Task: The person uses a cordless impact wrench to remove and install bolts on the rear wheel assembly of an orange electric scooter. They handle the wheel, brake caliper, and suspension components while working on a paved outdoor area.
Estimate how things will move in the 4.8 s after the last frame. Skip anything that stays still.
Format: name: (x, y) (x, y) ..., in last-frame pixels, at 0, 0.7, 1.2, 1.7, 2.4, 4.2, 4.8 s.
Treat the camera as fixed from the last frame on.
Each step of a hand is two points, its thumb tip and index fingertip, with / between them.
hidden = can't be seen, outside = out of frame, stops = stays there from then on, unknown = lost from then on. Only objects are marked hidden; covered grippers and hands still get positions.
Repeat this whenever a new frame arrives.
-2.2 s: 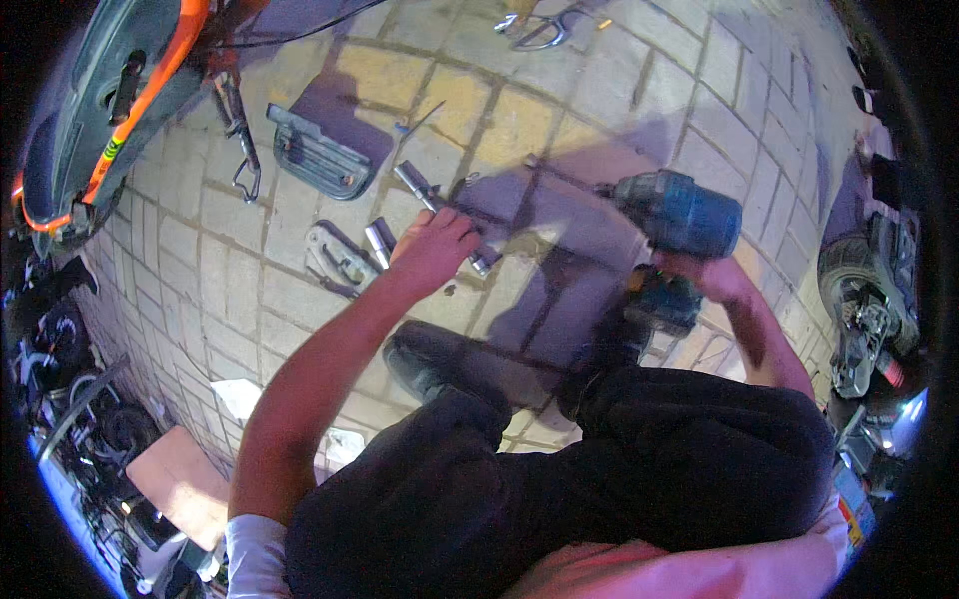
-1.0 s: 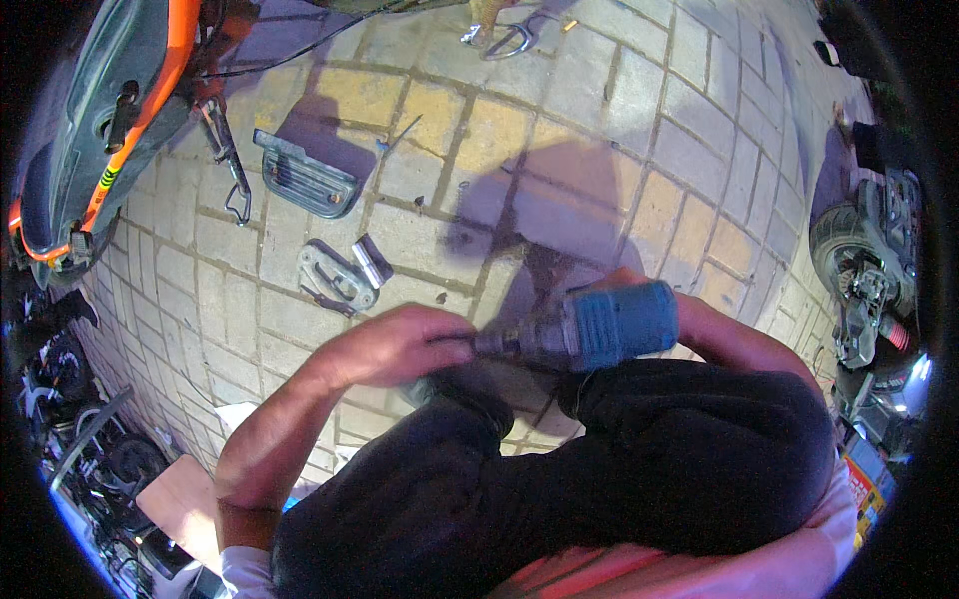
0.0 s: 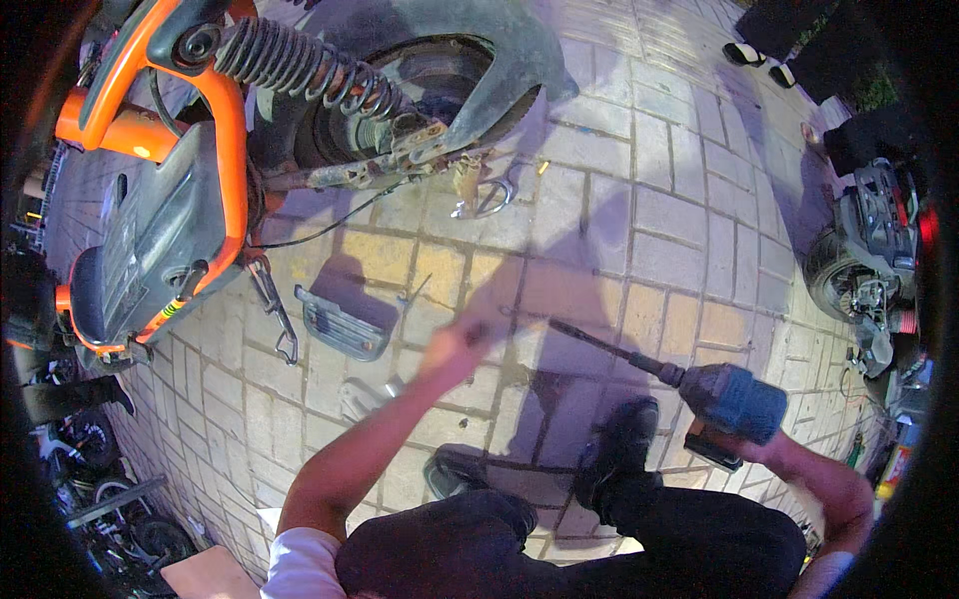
blue cordless impact wrench: (731, 407) (583, 384) (583, 375) (561, 384) (557, 362) (536, 380) (539, 377)
long socket extension bar: (611, 349) (465, 266) (469, 260) (479, 241) (484, 230) (481, 228) (475, 225)
left hand: (481, 335)/(477, 329) (348, 211)/(363, 206) (370, 199)/(392, 194) (422, 162)/(431, 162) (443, 171)/(438, 153) (413, 153)/(412, 155) (409, 194)/(402, 176)
right hand: (698, 431)/(688, 394) (532, 399)/(542, 369) (541, 405)/(535, 376) (521, 385)/(525, 360) (511, 378)/(516, 362) (524, 358)/(516, 344) (494, 380)/(507, 355)

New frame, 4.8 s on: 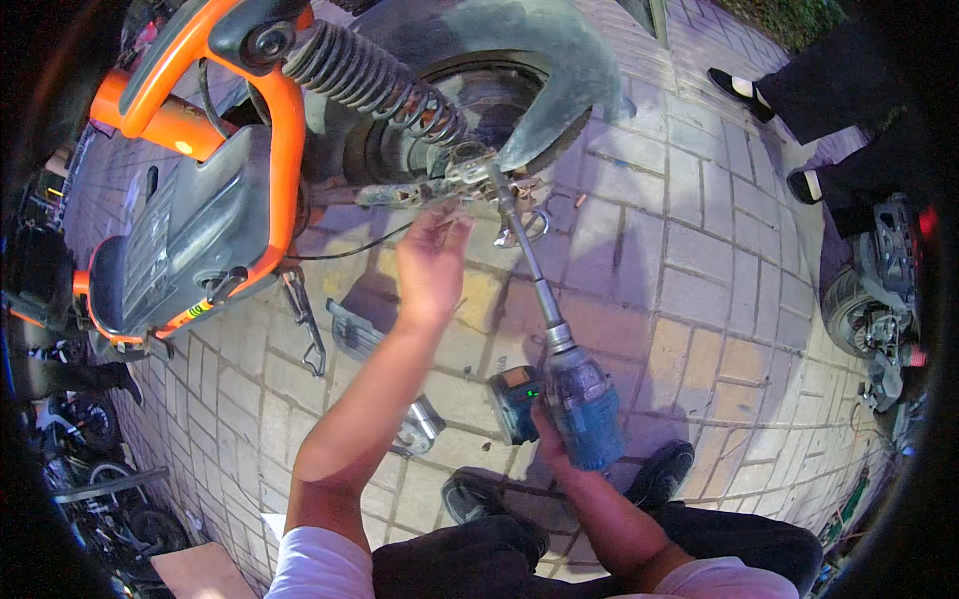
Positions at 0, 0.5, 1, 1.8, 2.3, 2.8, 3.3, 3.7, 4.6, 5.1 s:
blue cordless impact wrench: (577, 406) (585, 400) (585, 399) (596, 419) (596, 406) (580, 403) (559, 401) (536, 400) (539, 406) (544, 396)
long socket extension bar: (527, 253) (533, 239) (541, 246) (529, 264) (466, 327) (442, 338) (449, 327) (446, 342) (465, 303) (439, 338)
slotted grey metal bracket: (411, 434) (411, 434) (411, 434) (411, 434) (411, 434) (411, 434) (411, 434) (411, 434) (398, 419) (350, 340)
left hand: (469, 218)/(461, 199) (501, 214)/(466, 176) (491, 219)/(469, 186) (471, 373)/(464, 362) (399, 304)/(408, 302) (356, 306)/(365, 300) (357, 303)/(369, 291) (334, 319)/(367, 305) (388, 436)/(390, 437) (320, 355)/(326, 337)
right hand: (533, 407)/(548, 383) (537, 400)/(549, 379) (540, 387)/(547, 364) (551, 403)/(555, 388) (558, 430)/(564, 398) (547, 433)/(550, 406) (551, 416)/(531, 409) (546, 411)/(522, 413) (555, 408)/(531, 408) (551, 418)/(527, 418)

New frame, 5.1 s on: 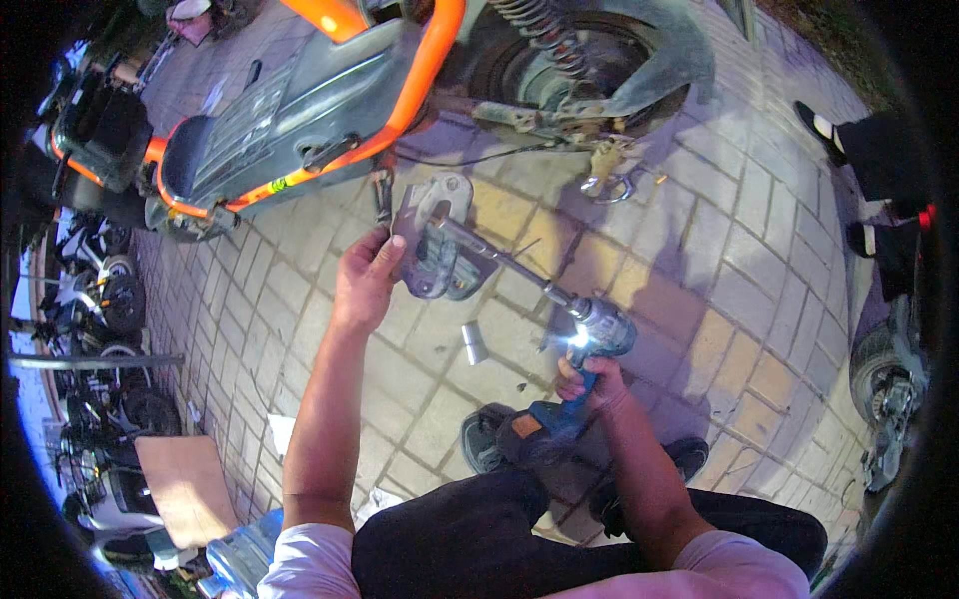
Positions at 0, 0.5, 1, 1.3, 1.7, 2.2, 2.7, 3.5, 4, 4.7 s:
blue cordless impact wrench: (592, 341) (619, 348) (616, 345) (620, 351) (623, 357) (591, 359) (591, 353) (588, 353) (594, 351) (721, 327)
long socket extension bar: (509, 262) (547, 248) (542, 246) (563, 239) (589, 219) (578, 212) (578, 207) (575, 200) (583, 198) (655, 210)
slotted grey metal bracket: (432, 235) (512, 206) (511, 207) (539, 211) (584, 175) (579, 163) (577, 156) (576, 152) (583, 150) (571, 150)
left hand: (398, 242)/(405, 232) (477, 217)/(473, 196) (486, 211)/(482, 195) (513, 195)/(513, 192) (545, 147)/(549, 151) (537, 151)/(545, 145) (536, 144)/(545, 143) (528, 138)/(534, 136) (534, 133)/(541, 136) (509, 370)/(509, 356)
right hand: (593, 364)/(570, 360) (610, 360)/(592, 351) (606, 358)/(592, 360) (603, 361)/(592, 358) (590, 347)/(601, 328) (582, 334)/(575, 314) (572, 328)/(573, 310) (549, 336)/(569, 317) (560, 337)/(565, 320) (692, 341)/(691, 316)

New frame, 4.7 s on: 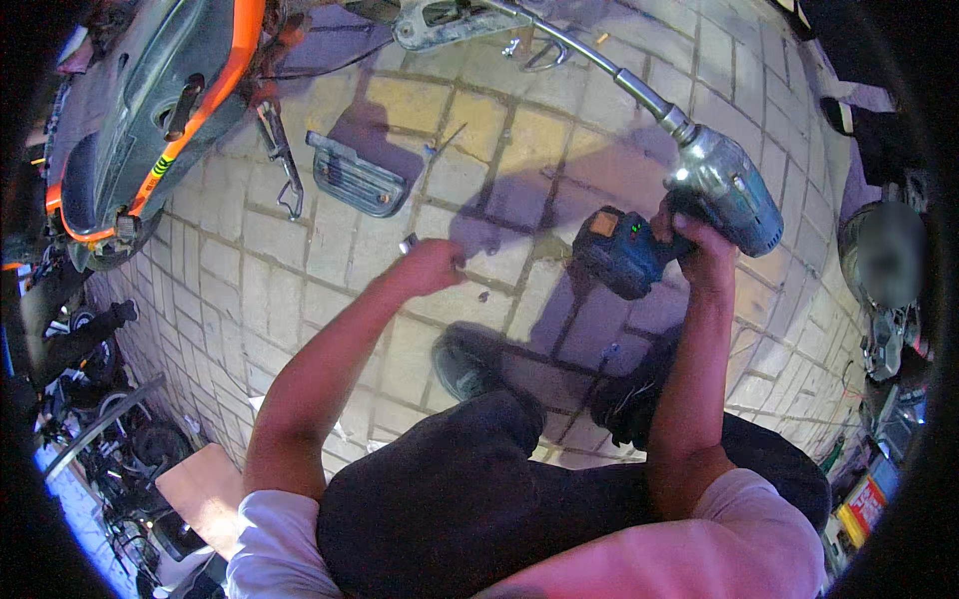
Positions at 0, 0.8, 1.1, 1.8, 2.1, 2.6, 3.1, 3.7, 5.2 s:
blue cordless impact wrench: (712, 202) (659, 214) (653, 217) (627, 220) (570, 267) (535, 259) (509, 255) (502, 253) (488, 250)
long socket extension bar: (604, 64) (484, 46) (490, 48) (472, 53) (446, 76) (456, 73) (427, 62) (427, 52) (419, 47)
left hand: (467, 282)/(463, 265) (355, 50)/(365, 52) (374, 38)/(384, 40) (375, 41)/(382, 41) (383, 24)/(396, 26) (435, 27)/(421, 14) (404, 35)/(405, 31) (415, 38)/(421, 44) (418, 49)/(436, 57)
right hand: (678, 222)/(670, 189) (601, 243)/(597, 211) (599, 247)/(594, 217) (584, 253)/(573, 227) (528, 241)/(525, 225) (544, 232)/(528, 221) (540, 217)/(512, 219) (523, 235)/(499, 222) (536, 217)/(497, 212)

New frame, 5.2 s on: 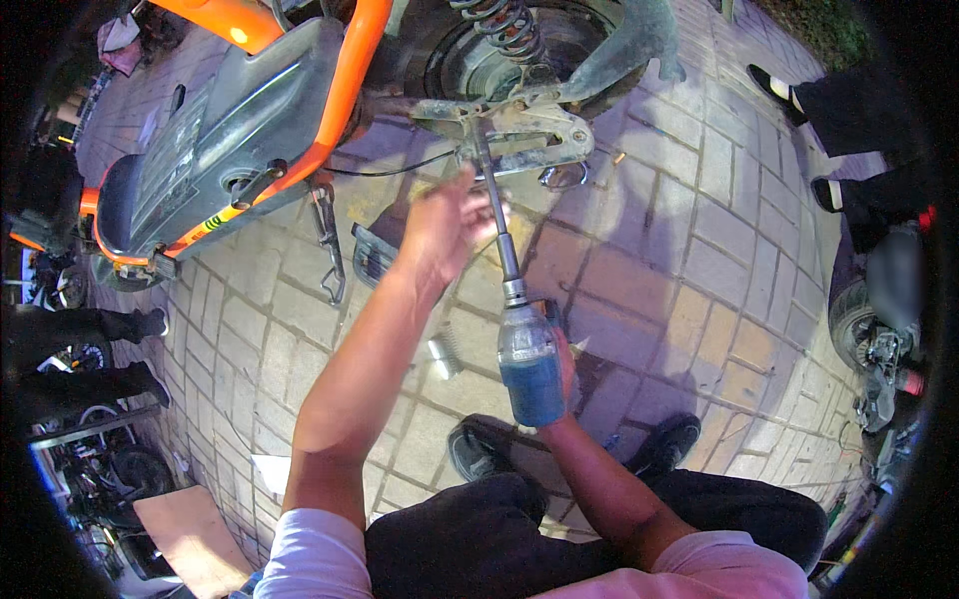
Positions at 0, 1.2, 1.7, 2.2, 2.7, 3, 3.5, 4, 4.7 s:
blue cordless impact wrench: (530, 364) (562, 349) (562, 346) (664, 331) (709, 289) stops
long socket extension bar: (494, 201) (533, 185) (530, 182) (519, 226) (644, 216) stops
black brake cable: (387, 172) (387, 172) (387, 172) (387, 172) (387, 172) (377, 166) (378, 133) (378, 145) (386, 127)
left hand: (468, 172)/(481, 180) (540, 173)/(554, 182) (530, 176)/(547, 185) (524, 251)/(534, 255) (372, 260)/(376, 268) (355, 160)/(378, 159) (375, 131)/(382, 125) (352, 137)/(345, 129) (388, 135)/(397, 147)
right hand: (554, 326)/(522, 321) (535, 343)/(540, 322) (584, 317)/(559, 310) (620, 349)/(623, 321) (718, 276)/(714, 282) (640, 237)/(646, 228) (520, 237)/(523, 230) (520, 257)/(525, 255) (499, 298)/(501, 296)

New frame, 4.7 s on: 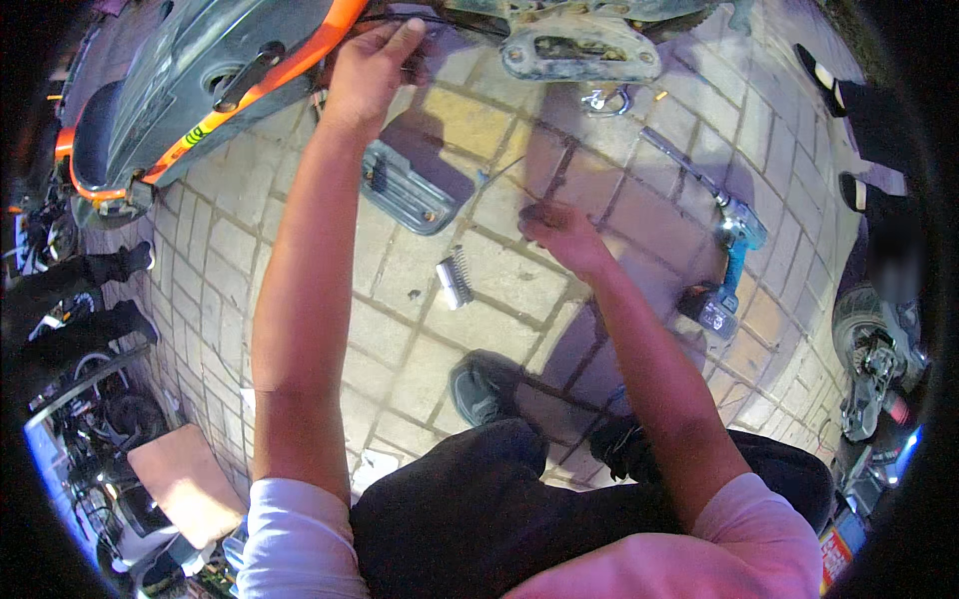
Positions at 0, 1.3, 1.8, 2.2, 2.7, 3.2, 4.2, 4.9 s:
black brake cable: (420, 18) outside outside outside outside hidden hidden hidden
left hand: (419, 29)/(428, 45) outside/(409, 3) outside (460, 279)/(440, 250) (483, 241)/(473, 226) (532, 129)/(525, 121) (550, 64)/(555, 62) (548, 57)/(560, 55)
right hand: (524, 226)/(525, 224) (474, 281)/(490, 266) (548, 299)/(558, 276) (653, 429)/(661, 411) (584, 328)/(590, 283) (657, 114)/(646, 118) (634, 67)/(625, 66) (597, 61)/(584, 69)

